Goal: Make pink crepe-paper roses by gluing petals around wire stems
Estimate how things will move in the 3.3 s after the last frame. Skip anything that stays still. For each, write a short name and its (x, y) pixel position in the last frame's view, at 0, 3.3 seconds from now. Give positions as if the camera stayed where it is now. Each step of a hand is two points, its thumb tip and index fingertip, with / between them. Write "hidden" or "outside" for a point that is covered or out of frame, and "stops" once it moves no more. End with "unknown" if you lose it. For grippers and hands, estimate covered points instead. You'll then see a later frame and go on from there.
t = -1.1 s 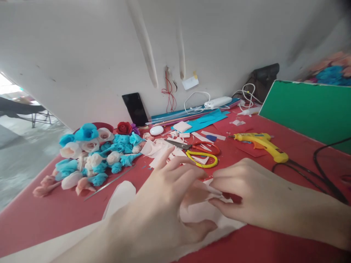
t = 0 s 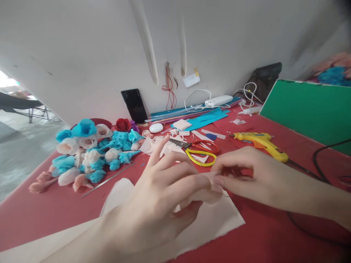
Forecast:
pale pink crepe-paper rose on wire stem: (202, 188) (194, 162)
left hand: (183, 194)/(212, 196) (178, 166)/(190, 176)

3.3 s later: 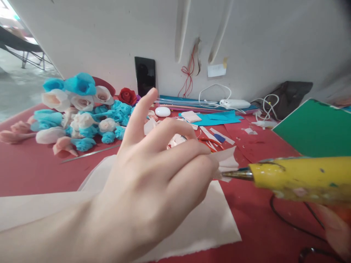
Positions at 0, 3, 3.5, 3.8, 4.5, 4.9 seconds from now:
pale pink crepe-paper rose on wire stem: (220, 162) (217, 166) (216, 168) (208, 164) (208, 162) (226, 177)
yellow hot glue gun: hidden hidden hidden hidden (280, 162) (320, 156)
left hand: (197, 161)/(209, 177) (203, 166)/(207, 177) (199, 167)/(206, 178) (192, 164)/(198, 175) (194, 162)/(201, 176) (200, 177)/(211, 195)

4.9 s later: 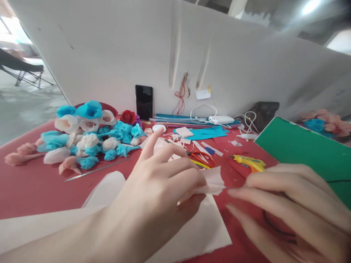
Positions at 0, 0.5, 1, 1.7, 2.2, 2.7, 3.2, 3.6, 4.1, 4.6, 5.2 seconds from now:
pale pink crepe-paper rose on wire stem: (208, 182) (214, 192) (217, 190) (219, 192) (213, 200) (218, 156) (219, 165) (215, 166) (217, 166) (222, 165) (225, 167)
left hand: (191, 183)/(198, 196) (200, 192)/(203, 204) (201, 190)/(202, 208) (193, 190)/(215, 193) (192, 190)/(217, 187) (200, 168)/(199, 178) (206, 177)/(203, 188) (208, 179)/(203, 192) (204, 182)/(200, 194) (207, 179)/(209, 179) (209, 178)/(224, 169)
right hand: (246, 201)/(239, 199) (233, 203)/(226, 207) (221, 210)/(225, 206) (214, 190)/(211, 175) (206, 204)/(200, 197) (215, 169)/(215, 182) (213, 179)/(205, 171) (211, 177)/(202, 178) (206, 184)/(202, 179) (206, 181)/(205, 176) (210, 178)/(212, 165)

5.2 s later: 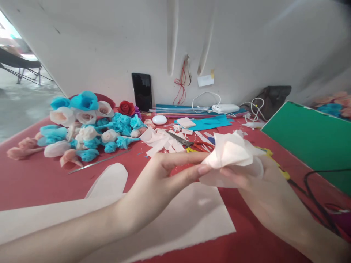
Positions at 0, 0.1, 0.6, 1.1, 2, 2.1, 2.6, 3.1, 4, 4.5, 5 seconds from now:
pale pink crepe-paper rose on wire stem: (230, 155) (230, 156) (228, 157) (229, 170) (223, 180) (223, 180) (222, 181) (225, 182) (223, 185) (220, 169) (209, 165)
left hand: (212, 167)/(229, 157) (212, 168)/(230, 154) (213, 169)/(229, 160) (216, 179)/(223, 175) (211, 177)/(200, 198) (212, 176)/(202, 198) (199, 180)/(220, 192) (212, 183)/(220, 188) (212, 186)/(219, 191) (219, 188)/(218, 184) (218, 195)/(219, 184)
right hand: (213, 167)/(216, 153) (213, 168)/(216, 153) (215, 170)/(217, 147) (223, 168)/(219, 151) (220, 174)/(213, 174) (219, 174)/(212, 175) (225, 174)/(218, 179) (216, 177)/(211, 178) (217, 182)/(209, 165) (228, 169)/(223, 152) (231, 160)/(225, 129)

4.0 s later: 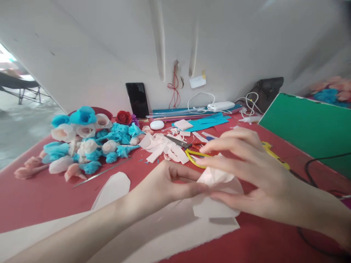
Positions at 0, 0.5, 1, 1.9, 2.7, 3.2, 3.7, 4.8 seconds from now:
pale pink crepe-paper rose on wire stem: (218, 184) (214, 170) (203, 167) (176, 174) (178, 166) (180, 164) (188, 215) (197, 189)
left hand: (209, 187)/(216, 191) (213, 188)/(212, 184) (213, 195)/(215, 184) (209, 177)/(212, 173) (208, 172)/(210, 176) (206, 184)/(207, 176) (193, 188)/(215, 197) (208, 185)/(201, 183)
right hand: (212, 182)/(203, 167) (221, 169)/(214, 153) (224, 160)/(214, 132) (202, 180)/(201, 190) (200, 181)/(204, 190) (204, 181)/(209, 194) (222, 220)/(229, 227) (238, 150)/(234, 155)

